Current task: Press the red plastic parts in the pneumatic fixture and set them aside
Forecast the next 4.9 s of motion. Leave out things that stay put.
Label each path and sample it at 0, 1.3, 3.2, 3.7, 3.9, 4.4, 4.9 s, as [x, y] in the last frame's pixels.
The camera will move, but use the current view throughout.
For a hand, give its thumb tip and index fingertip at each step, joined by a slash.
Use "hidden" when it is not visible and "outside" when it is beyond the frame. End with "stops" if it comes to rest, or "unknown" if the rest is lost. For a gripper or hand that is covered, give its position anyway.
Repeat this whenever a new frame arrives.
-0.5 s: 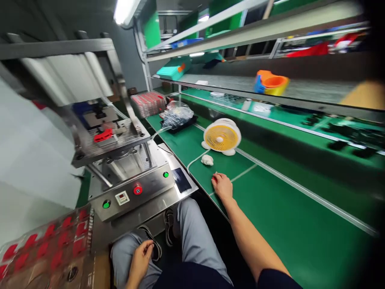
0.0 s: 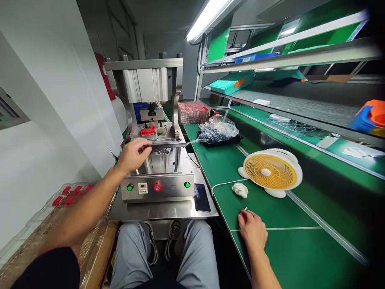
red plastic part: [148, 130] [133, 159] hidden [73, 211] stops
red plastic part: [243, 216] [243, 216] hidden [237, 213] [213, 205] [164, 212] [165, 206]
left hand: [149, 148]/[151, 146] [134, 162]/[136, 147] [73, 221]/[79, 218] [96, 210]/[100, 205] [133, 211]/[138, 208] [162, 220]/[166, 211] [161, 212]/[166, 206]

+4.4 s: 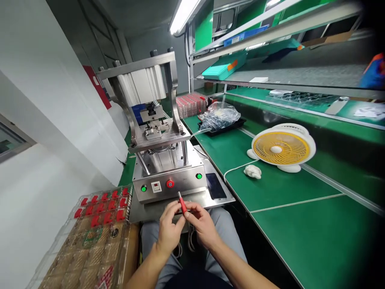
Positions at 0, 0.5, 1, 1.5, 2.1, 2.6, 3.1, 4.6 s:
red plastic part: [183, 206] [182, 199] [158, 157] [152, 131] stops
left hand: [182, 213]/[184, 205] [179, 206]/[183, 199] [154, 165]/[159, 158] [152, 133]/[153, 132] [139, 136]/[137, 131] [146, 189]/[137, 184] [145, 197]/[138, 194] [157, 234]/[161, 237]
right hand: [185, 211]/[184, 207] [185, 209]/[184, 202] [194, 209]/[192, 201] [202, 210]/[199, 203] [201, 202]/[199, 197] [201, 175]/[204, 171] [205, 177]/[207, 175] [253, 191]/[252, 192]

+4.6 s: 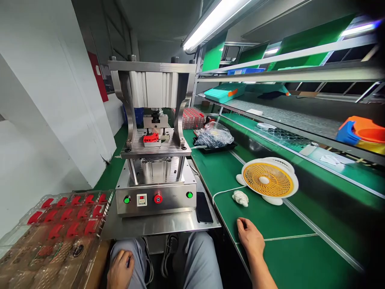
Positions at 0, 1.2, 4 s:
red plastic part: [151, 138] [155, 137] [36, 234]
left hand: [130, 257]/[134, 260] [157, 143]/[153, 141] [83, 220]/[86, 213]
right hand: [240, 220]/[237, 220] [238, 220]/[235, 221] [227, 221]/[231, 218]

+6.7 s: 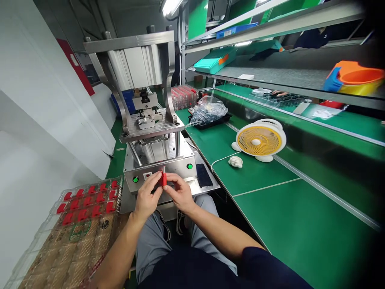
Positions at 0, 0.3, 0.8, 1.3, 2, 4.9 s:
red plastic part: [164, 180] [163, 178] [140, 131] [146, 121] stops
left hand: [161, 186]/[162, 173] [160, 185]/[161, 172] [140, 139]/[141, 131] [145, 122]/[147, 121] [131, 136]/[129, 128] unknown
right hand: [165, 187]/[165, 181] [164, 185]/[164, 179] [174, 182]/[171, 172] [182, 181]/[180, 174] [190, 172]/[188, 168] [239, 180]/[236, 180]

